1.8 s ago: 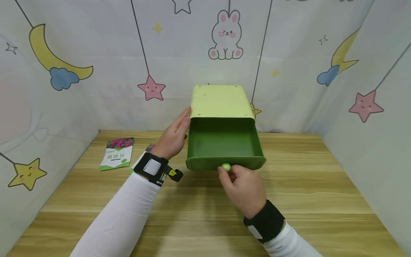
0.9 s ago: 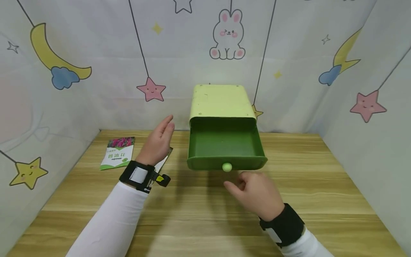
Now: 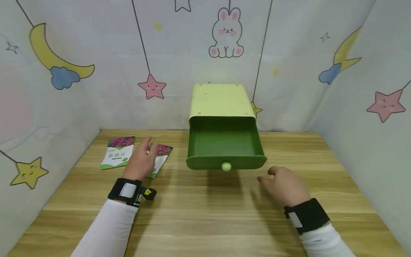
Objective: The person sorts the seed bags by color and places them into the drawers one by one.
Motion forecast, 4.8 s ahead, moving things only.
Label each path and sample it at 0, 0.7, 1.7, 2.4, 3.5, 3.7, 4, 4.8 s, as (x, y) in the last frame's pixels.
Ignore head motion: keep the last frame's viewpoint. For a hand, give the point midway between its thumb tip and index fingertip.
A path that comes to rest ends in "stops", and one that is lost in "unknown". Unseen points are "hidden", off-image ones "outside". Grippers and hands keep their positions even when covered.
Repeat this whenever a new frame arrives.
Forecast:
flower seed packet: (159, 158) (159, 158) (155, 159) (155, 159) (153, 156) (151, 153) (149, 145) (145, 117)
left hand: (152, 139) (147, 154) (147, 162) (147, 164) (139, 156) (137, 153) (136, 147) (133, 129)
right hand: (259, 174) (264, 169) (263, 169) (263, 169) (266, 165) (270, 163) (277, 157) (289, 140)

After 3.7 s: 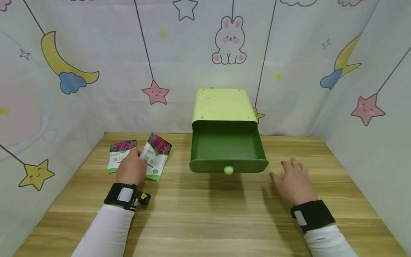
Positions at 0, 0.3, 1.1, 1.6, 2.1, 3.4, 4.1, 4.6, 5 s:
flower seed packet: (155, 156) (153, 148) (151, 120) (167, 114) (192, 113) (219, 121) (226, 121) (235, 122) (235, 128)
left hand: (141, 156) (139, 150) (137, 132) (153, 127) (175, 127) (198, 131) (199, 133) (195, 133) (186, 132)
right hand: (272, 167) (279, 161) (291, 144) (281, 135) (262, 133) (229, 139) (236, 138) (247, 132) (248, 134)

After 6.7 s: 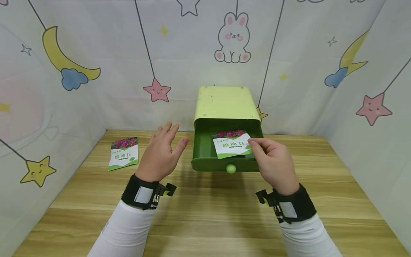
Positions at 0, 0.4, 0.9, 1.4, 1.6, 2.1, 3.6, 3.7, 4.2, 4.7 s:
right hand: (245, 141) (242, 142) (241, 142) (241, 143) (241, 142) (243, 142) (272, 135) (273, 135) (276, 136) unknown

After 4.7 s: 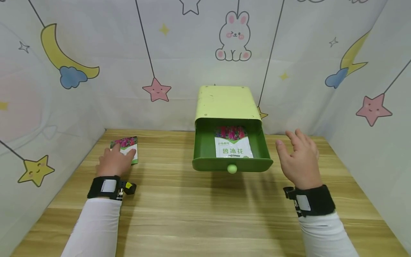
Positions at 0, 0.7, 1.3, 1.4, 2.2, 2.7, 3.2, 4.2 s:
flower seed packet: (126, 148) (124, 150) (124, 150) (124, 150) (134, 156) (135, 157) (132, 157) (132, 150)
left hand: (125, 146) (129, 155) (129, 158) (129, 158) (131, 168) (129, 163) (128, 165) (121, 156)

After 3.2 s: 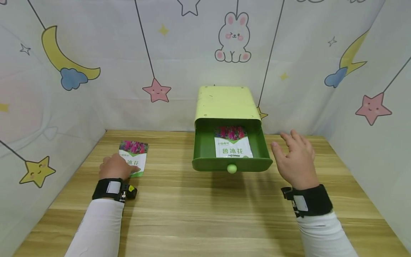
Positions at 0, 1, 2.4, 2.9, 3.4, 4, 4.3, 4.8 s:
flower seed packet: (133, 157) (132, 151) (137, 127) (141, 120) (152, 118) (171, 118) (183, 119) (194, 121)
left hand: (128, 166) (122, 156) (124, 132) (128, 127) (140, 126) (156, 125) (162, 124) (174, 126)
right hand: (272, 138) (272, 138) (271, 137) (271, 137) (269, 136) (264, 136) (259, 136) (252, 136)

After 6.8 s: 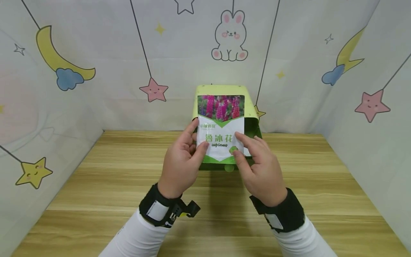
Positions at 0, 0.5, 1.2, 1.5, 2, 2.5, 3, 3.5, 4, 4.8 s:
flower seed packet: (221, 129) (223, 130) (231, 131) (234, 132) (235, 134) (236, 140) (234, 144) (234, 142) (235, 139) (234, 139)
left hand: (200, 131) (203, 132) (203, 135) (196, 133) (187, 131) (182, 131) (179, 132) (178, 133) unknown
right hand: (230, 143) (233, 142) (239, 141) (243, 140) (245, 139) (246, 140) (244, 142) (243, 141) (246, 141) (241, 142)

